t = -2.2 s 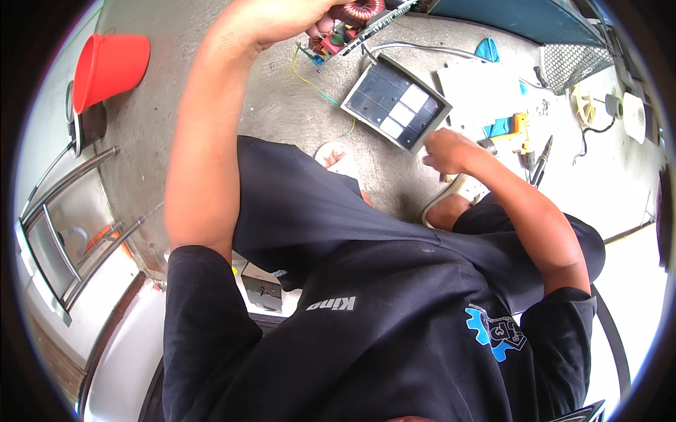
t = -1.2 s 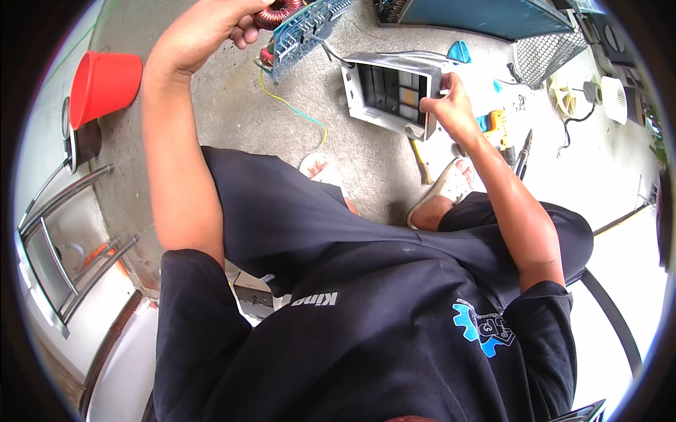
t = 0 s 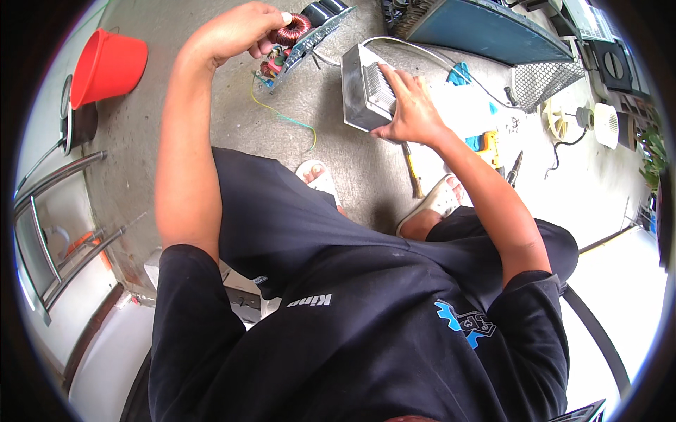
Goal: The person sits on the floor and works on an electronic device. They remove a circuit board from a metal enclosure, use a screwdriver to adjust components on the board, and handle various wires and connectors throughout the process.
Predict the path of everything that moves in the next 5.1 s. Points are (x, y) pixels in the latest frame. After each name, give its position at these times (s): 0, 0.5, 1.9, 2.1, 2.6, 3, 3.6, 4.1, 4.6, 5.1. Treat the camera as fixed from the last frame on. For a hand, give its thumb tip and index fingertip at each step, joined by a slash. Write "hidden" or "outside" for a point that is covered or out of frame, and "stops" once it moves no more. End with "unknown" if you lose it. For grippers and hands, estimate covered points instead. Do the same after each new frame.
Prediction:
blue circuit board with wires: (303, 42) (298, 40) (313, 68) (313, 63) (318, 24) (356, 55) (384, 75) (356, 62) (361, 75) (364, 81)
grey metal enclosure: (370, 90) (377, 92) (375, 118) (382, 118) (415, 88) (376, 117) (378, 143) stops
yellow-handled paintbrush: (411, 169) (411, 169) (411, 169) (411, 169) (411, 169) (411, 169) (411, 169) (428, 187) (474, 118) (458, 85)
left hand: (289, 16)/(281, 34) (281, 15)/(275, 32) (299, 48)/(287, 61) (310, 40)/(297, 53) (319, 1)/(304, 21) (349, 39)/(334, 45) (373, 63)/(358, 59) (345, 46)/(336, 44) (338, 67)/(333, 65) (341, 97)/(348, 84)
right hand: (378, 132)/(384, 63) (370, 137)/(353, 84) (362, 157)/(340, 114) (376, 156)/(353, 107) (465, 93)/(438, 82) (409, 126)/(397, 114) (392, 177)/(385, 177) (414, 180)/(418, 177) (455, 108)/(447, 103) (388, 115)/(400, 93)

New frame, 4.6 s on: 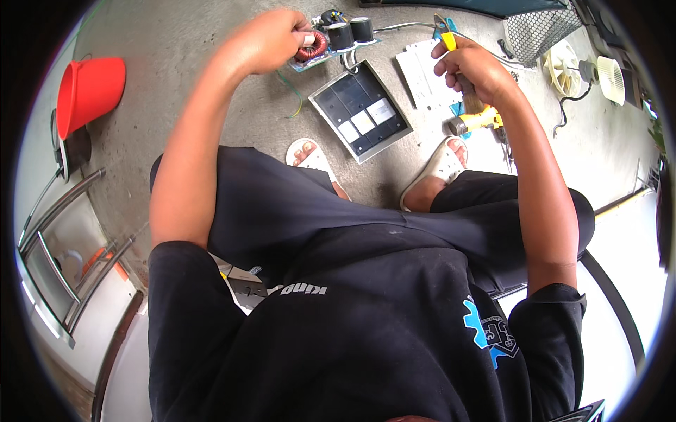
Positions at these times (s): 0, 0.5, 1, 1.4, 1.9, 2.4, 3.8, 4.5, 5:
blue circuit board with wires: (333, 42) (335, 48) (335, 42) (353, 35) (361, 14) (370, 9) (354, 14) (309, 31) (303, 41)
yellow-handled paintbrush: (458, 65) outside outside outside (497, 8) (478, 4) outside outside outside
left hand: (305, 38)/(302, 37) (311, 68)/(316, 53) (298, 49)/(309, 33) (322, 70)/(285, 10) (378, 67)/outside (392, 74)/outside (361, 38)/(300, 0) (296, 33)/(316, 9) (272, 31)/(294, 21)
right hand: (443, 63)/(434, 59) (369, 79)/(379, 55) (347, 78)/(359, 66) (355, 37)/(370, 51) (372, 5)/(382, 28) outside/(399, 12) outside/(371, 1) outside outside

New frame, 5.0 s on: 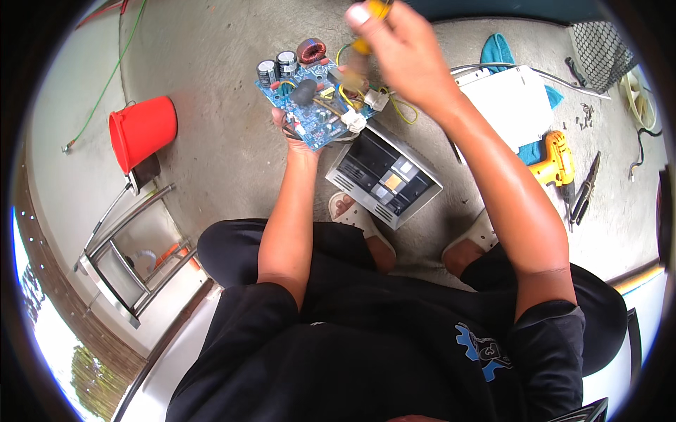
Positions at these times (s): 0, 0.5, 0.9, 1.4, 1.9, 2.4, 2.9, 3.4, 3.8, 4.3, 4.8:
blue circuit board with wires: (314, 100) (309, 101) (312, 99) (319, 109) (323, 114) (315, 112) (312, 109) (309, 110) (309, 111) (285, 113) (284, 111)
yellow-handled paintbrush: (365, 38) (360, 104) (357, 107) (382, 22) (376, 54) (383, 91) (399, 101) (379, 123) (379, 67) (346, 92) (345, 82)
left hand: (268, 109)/(305, 71) (280, 110)/(286, 64) (278, 111)/(315, 56) (265, 120)/(340, 63) (279, 122)/(323, 70) (284, 119)/(321, 62) (274, 114)/(328, 58) (271, 124)/(330, 59) (276, 133)/(321, 62) (274, 135)/(283, 66) (276, 140)/(284, 67)
right hand: (355, 6)/(367, 25) (365, 130)/(352, 85) (365, 126)/(358, 87) (366, 40)/(375, 15) (368, 81)/(372, 65) (387, 121)/(367, 100) (399, 141)/(392, 131) (384, 164)/(377, 150) (357, 75)/(356, 68) (328, 104)/(331, 104) (330, 97)/(331, 92)

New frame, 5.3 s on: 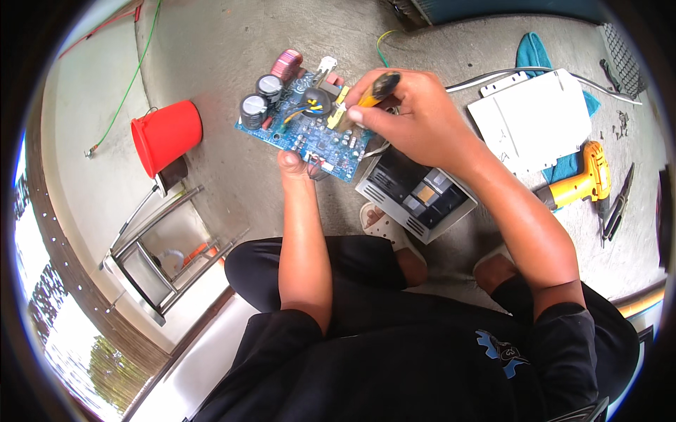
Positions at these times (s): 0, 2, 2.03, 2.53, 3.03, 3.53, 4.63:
blue circuit board with wires: (306, 121) (314, 116) (313, 116) (317, 114) (331, 125) (319, 176) (320, 187)
yellow-handled paintbrush: (367, 101) (370, 119) (370, 114) (382, 110) (378, 126) (427, 221) (384, 250)
left hand: (299, 154)/(303, 71) (298, 132)/(312, 74) (298, 131)/(313, 72) (302, 137)/(320, 68) (285, 140)/(327, 68) (255, 210)/(340, 81) (287, 227)/(329, 108)
right hand: (357, 109)/(358, 101) (357, 118)/(372, 111) (356, 119)/(368, 108) (359, 128)/(369, 112) (364, 121)/(379, 111) (421, 229)/(446, 216) (380, 250)/(392, 240)

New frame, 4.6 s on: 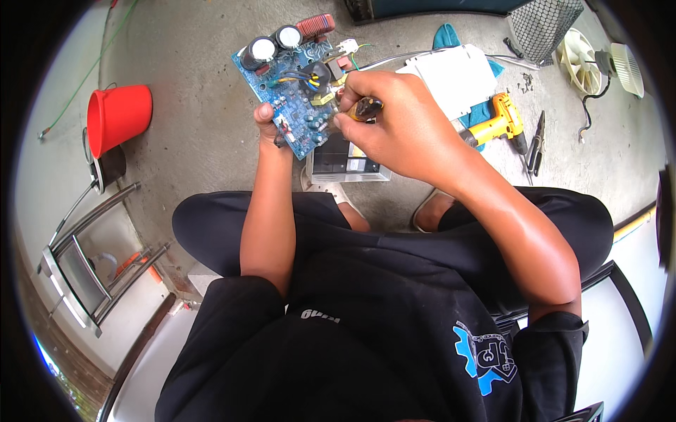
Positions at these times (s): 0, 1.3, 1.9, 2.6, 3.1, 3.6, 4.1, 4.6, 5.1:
blue circuit board with wires: (296, 93) (292, 83) (302, 85) (298, 84) (289, 81) (274, 81) (279, 81) (286, 81) (296, 76)
yellow-handled paintbrush: (354, 112) (369, 90) (367, 90) (384, 62) (378, 70) (374, 68) (370, 76) (372, 79) (354, 99)
left hand: (271, 109)/(307, 48) (256, 101)/(315, 35) (281, 101)/(320, 45) (270, 95)/(308, 38) (255, 93)/(303, 36) (242, 99)/(292, 36) (244, 94)/(296, 39) (259, 94)/(307, 39) (276, 89)/(315, 45)
right hand: (351, 112)/(360, 104) (351, 92)/(366, 89) (346, 79)/(363, 85) (366, 50)/(378, 60) (371, 74)/(371, 70) (365, 74)/(360, 69) (373, 79)/(370, 75) (369, 78)/(371, 79) (351, 99)/(349, 92)

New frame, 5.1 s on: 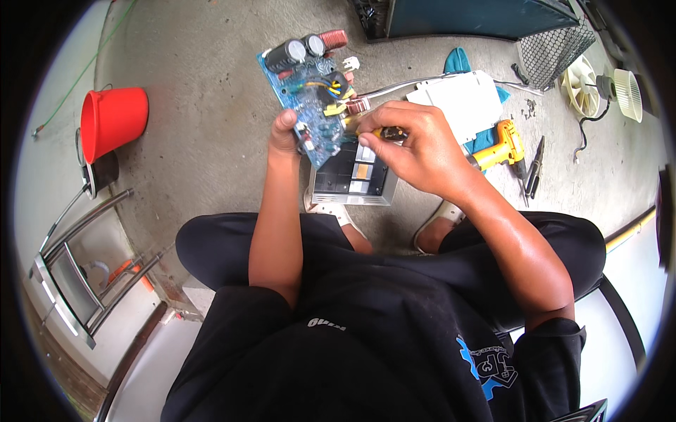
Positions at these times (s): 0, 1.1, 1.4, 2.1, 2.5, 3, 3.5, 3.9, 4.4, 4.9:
yellow-handled paintbrush: (375, 132) (403, 97) (388, 117) (404, 99) (390, 117) (396, 113) (394, 115) (407, 100) (412, 102) (382, 120)
left hand: (294, 115)/(331, 66) (272, 116)/(321, 56) (274, 115)/(322, 55) (270, 120)/(327, 56) (276, 120)/(326, 57) (279, 118)/(331, 55) (289, 118)/(333, 56) (272, 119)/(337, 56) (273, 121)/(330, 55) (299, 123)/(338, 62)
right hand: (373, 132)/(370, 124) (401, 99)/(405, 94) (383, 122)/(385, 113) (404, 96)/(405, 97) (385, 117)/(386, 114) (392, 108)/(392, 104) (394, 121)/(394, 116) (408, 100)/(412, 96) (418, 91)/(420, 93) (381, 123)/(387, 119)

